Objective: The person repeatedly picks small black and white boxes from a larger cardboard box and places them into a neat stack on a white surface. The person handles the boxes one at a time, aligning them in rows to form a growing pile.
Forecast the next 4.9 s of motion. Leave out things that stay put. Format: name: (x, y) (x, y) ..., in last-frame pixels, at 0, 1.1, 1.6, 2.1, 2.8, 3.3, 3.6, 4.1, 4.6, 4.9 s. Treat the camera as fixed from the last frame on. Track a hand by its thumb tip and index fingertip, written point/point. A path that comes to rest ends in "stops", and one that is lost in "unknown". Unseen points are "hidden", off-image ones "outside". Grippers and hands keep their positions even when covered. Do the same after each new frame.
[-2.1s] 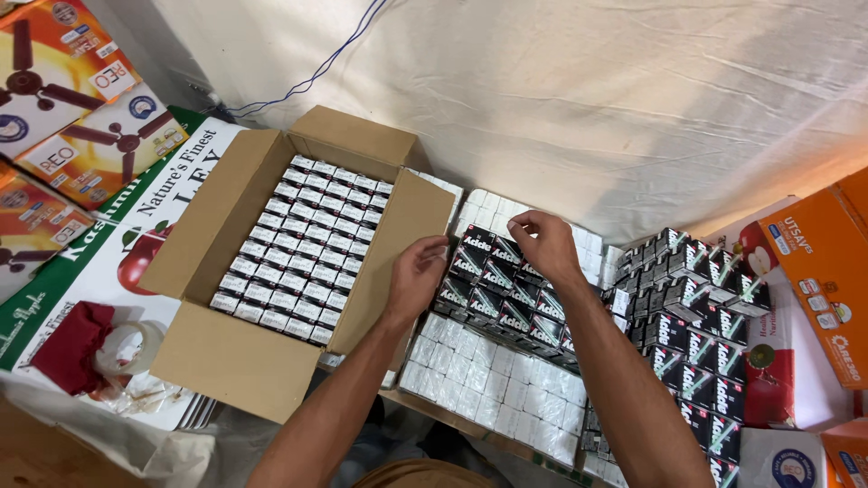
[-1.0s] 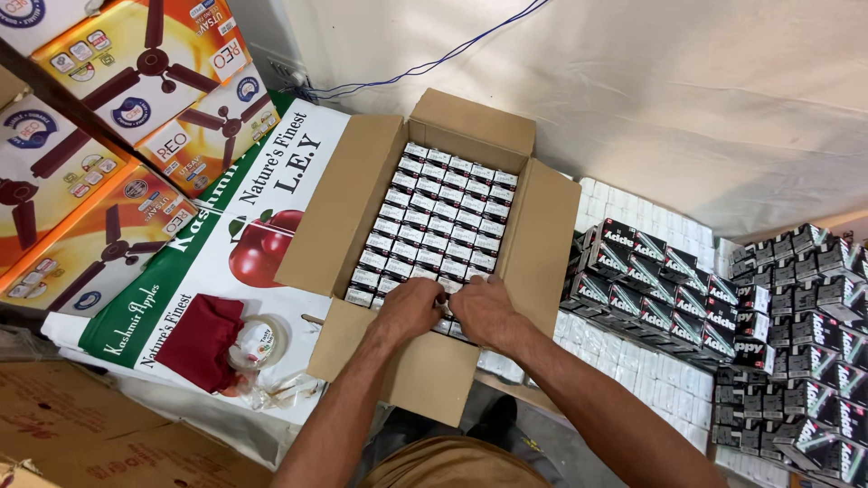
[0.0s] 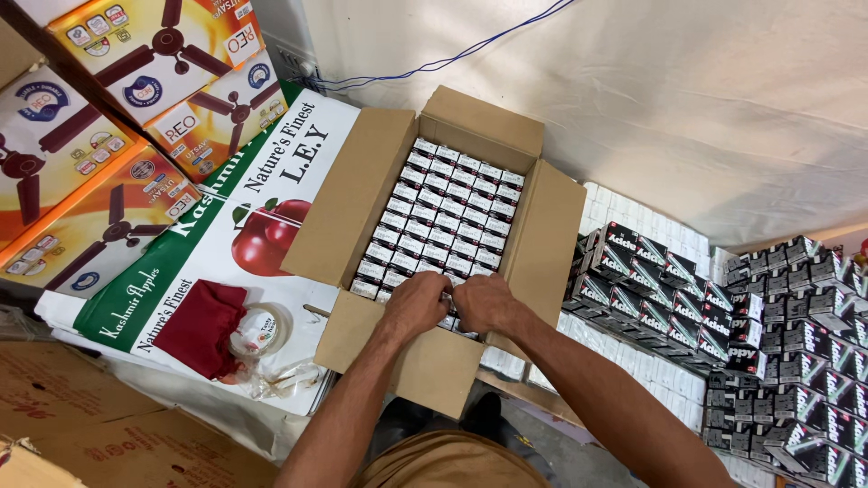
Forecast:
small black and white Addo box: hidden (452, 301) (453, 301) (453, 302) (460, 296) (510, 270) (584, 288) (715, 309) (677, 288) (669, 287)
left hand: (447, 302)/(449, 298) (444, 302)/(447, 295) (446, 301)/(450, 294) (446, 303)/(450, 296) (460, 302)/(463, 289) (505, 279)/(500, 258) (584, 304)/(568, 278) (670, 307)/(667, 293) (648, 276)/(642, 241) (640, 279)/(621, 241)
right hand: (462, 322)/(469, 317) (467, 309)/(472, 303) (469, 313)/(475, 302) (470, 312)/(473, 299) (469, 308)/(478, 284) (526, 252)/(519, 241) (567, 322)/(602, 265) (704, 322)/(722, 289) (676, 309)/(697, 273) (673, 311)/(699, 283)

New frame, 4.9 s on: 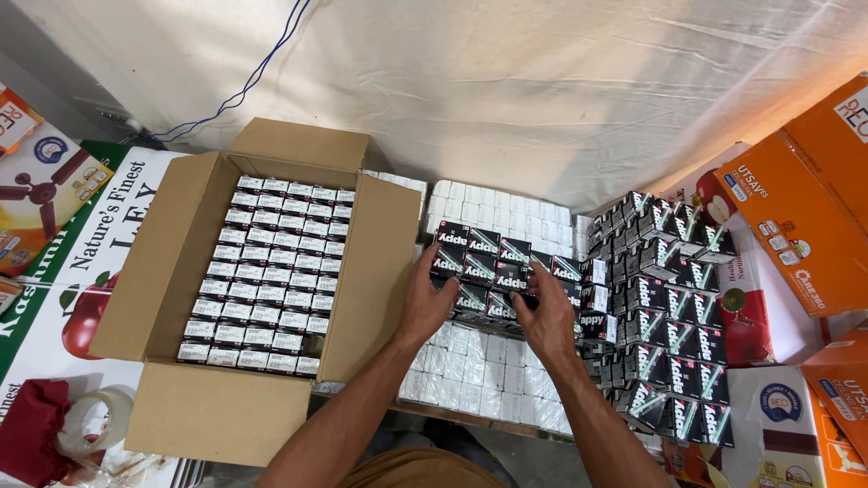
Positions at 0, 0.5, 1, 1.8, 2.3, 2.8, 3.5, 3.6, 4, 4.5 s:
small black and white Addo box: (308, 366) (308, 366) (308, 366) (293, 355) (284, 339) (347, 315) (546, 287) (562, 275) (549, 260) (550, 257)
left hand: (455, 281)/(438, 244) (418, 281)/(421, 255) (289, 318)/(298, 304) (272, 350)/(282, 337) (262, 340)/(275, 329) (325, 315)/(333, 313) (494, 320)/(491, 295) (505, 317)/(509, 288) (539, 301)/(529, 264) (536, 300)/(529, 266)
right hand: (515, 298)/(532, 265) (482, 281)/(479, 268) (297, 356)/(300, 349) (308, 361)/(318, 344) (290, 352)/(316, 343) (342, 300)/(345, 272) (539, 310)/(550, 269) (559, 290)/(565, 253) (550, 280)/(546, 244) (547, 279)/(543, 238)

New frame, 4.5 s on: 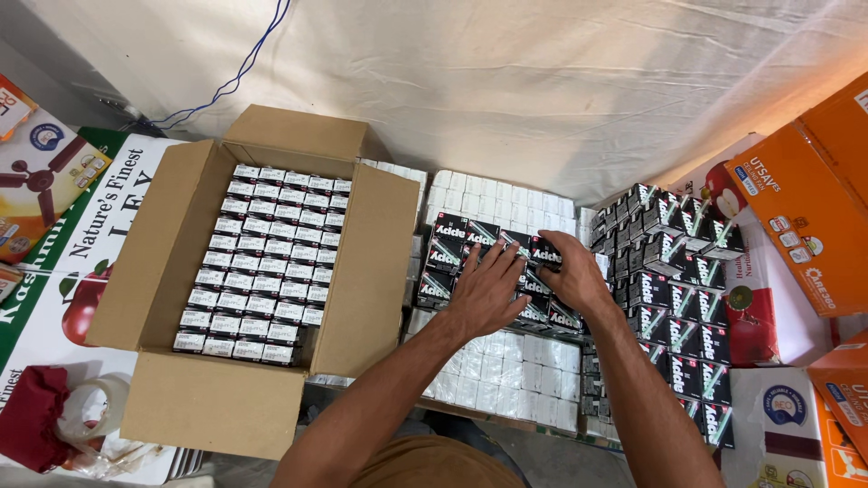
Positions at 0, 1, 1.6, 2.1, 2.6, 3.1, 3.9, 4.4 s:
small black and white Addo box: (313, 316) hidden hidden hidden (302, 306) (397, 286) (550, 284) (542, 276)
left hand: (530, 295)/(523, 260) (334, 300)/(342, 296) (290, 330)/(289, 309) (286, 331)/(294, 310) (299, 346)/(279, 287) (374, 298)/(389, 266) (514, 318)/(520, 284) (514, 318)/(522, 285)
right hand: (542, 273)/(539, 231) (344, 306)/(342, 297) (308, 324)/(313, 311) (310, 329)/(314, 306) (304, 311)/(321, 298) (387, 314)/(403, 271) (553, 305)/(553, 267) (546, 297)/(548, 272)

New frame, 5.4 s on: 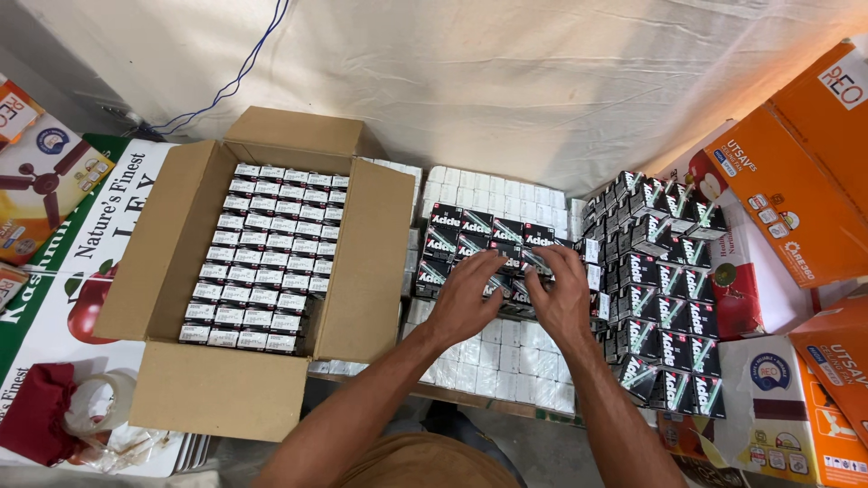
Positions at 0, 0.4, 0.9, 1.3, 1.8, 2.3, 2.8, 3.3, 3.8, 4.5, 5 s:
small black and white Addo box: (319, 285) (319, 285) (319, 285) (319, 285) (311, 283) (306, 268) (396, 284) (514, 296) (573, 245) stops
left hand: (499, 287)/(507, 255) (415, 286)/(421, 268) (295, 292)/(301, 274) (301, 312)/(300, 290) (309, 309)/(297, 275) (307, 289)/(296, 248) (391, 299)/(389, 255) (481, 320)/(492, 283) (532, 289)/(541, 257) stops
right hand: (532, 266)/(532, 249) (435, 276)/(429, 262) (310, 289)/(311, 282) (318, 294)/(322, 281) (304, 298)/(317, 276) (302, 282)/(313, 246) (397, 312)/(409, 269) (517, 321)/(525, 283) (583, 262)/(582, 231) stops

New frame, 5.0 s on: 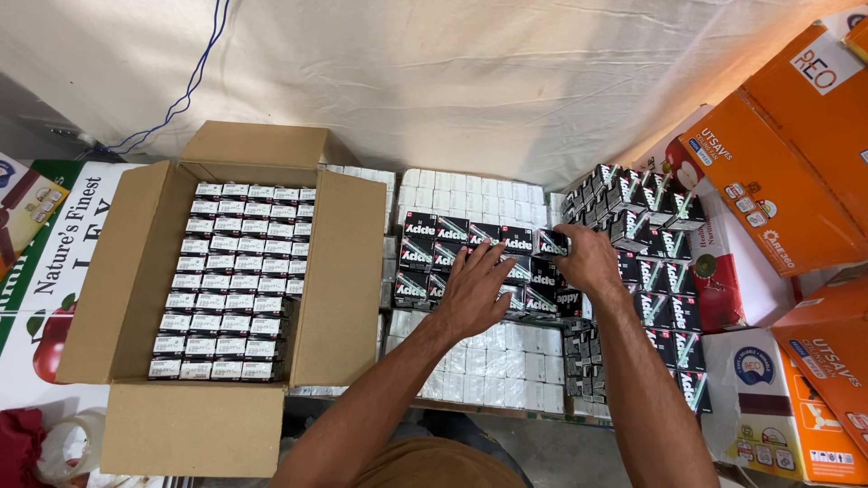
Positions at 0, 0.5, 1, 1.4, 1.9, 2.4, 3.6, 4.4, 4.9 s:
small black and white Addo box: (294, 286) (294, 286) (294, 286) (294, 286) (294, 286) (293, 297) (427, 287) (551, 263) (550, 260)
left hand: (508, 294)/(515, 261) (503, 295)/(509, 262) (489, 296)/(493, 264) (392, 302)/(397, 279) (258, 317)/(260, 301) (284, 335)/(276, 291) (425, 311)/(418, 264) (523, 310)/(532, 278) (515, 309)/(525, 275)
right hand: (558, 261)/(554, 232) (555, 260)/(553, 229) (578, 233)/(574, 215) (425, 278)/(423, 262) (284, 309)/(284, 294) (300, 298)/(305, 278) (423, 316)/(432, 271) (555, 284)/(549, 251) (557, 288)/(555, 249)

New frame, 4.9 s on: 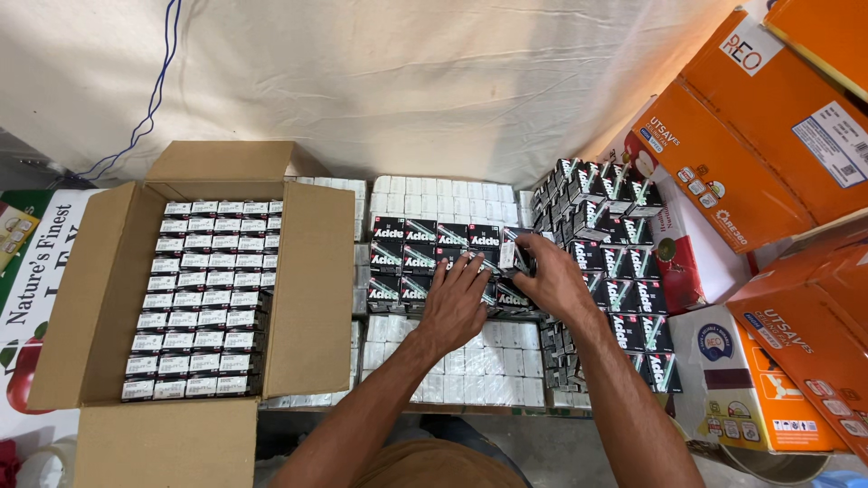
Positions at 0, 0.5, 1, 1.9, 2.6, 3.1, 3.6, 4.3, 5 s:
small black and white Addo box: (269, 279) (269, 279) (269, 279) (269, 279) (269, 279) (267, 281) (258, 284) (302, 290) (422, 320)
left hand: (482, 305)/(489, 271) (482, 304)/(488, 272) (477, 301)/(483, 276) (291, 321)/(298, 317) (250, 324)/(243, 289) (256, 322)/(254, 289) (256, 310)/(239, 276) (288, 313)/(277, 265) (409, 334)/(406, 309)
right hand: (519, 280)/(516, 243) (520, 282)/(508, 248) (523, 260)/(509, 247) (317, 309)/(305, 304) (256, 294)/(257, 277) (276, 289)/(278, 272) (241, 302)/(256, 283) (302, 328)/(315, 276) (425, 346)/(437, 311)

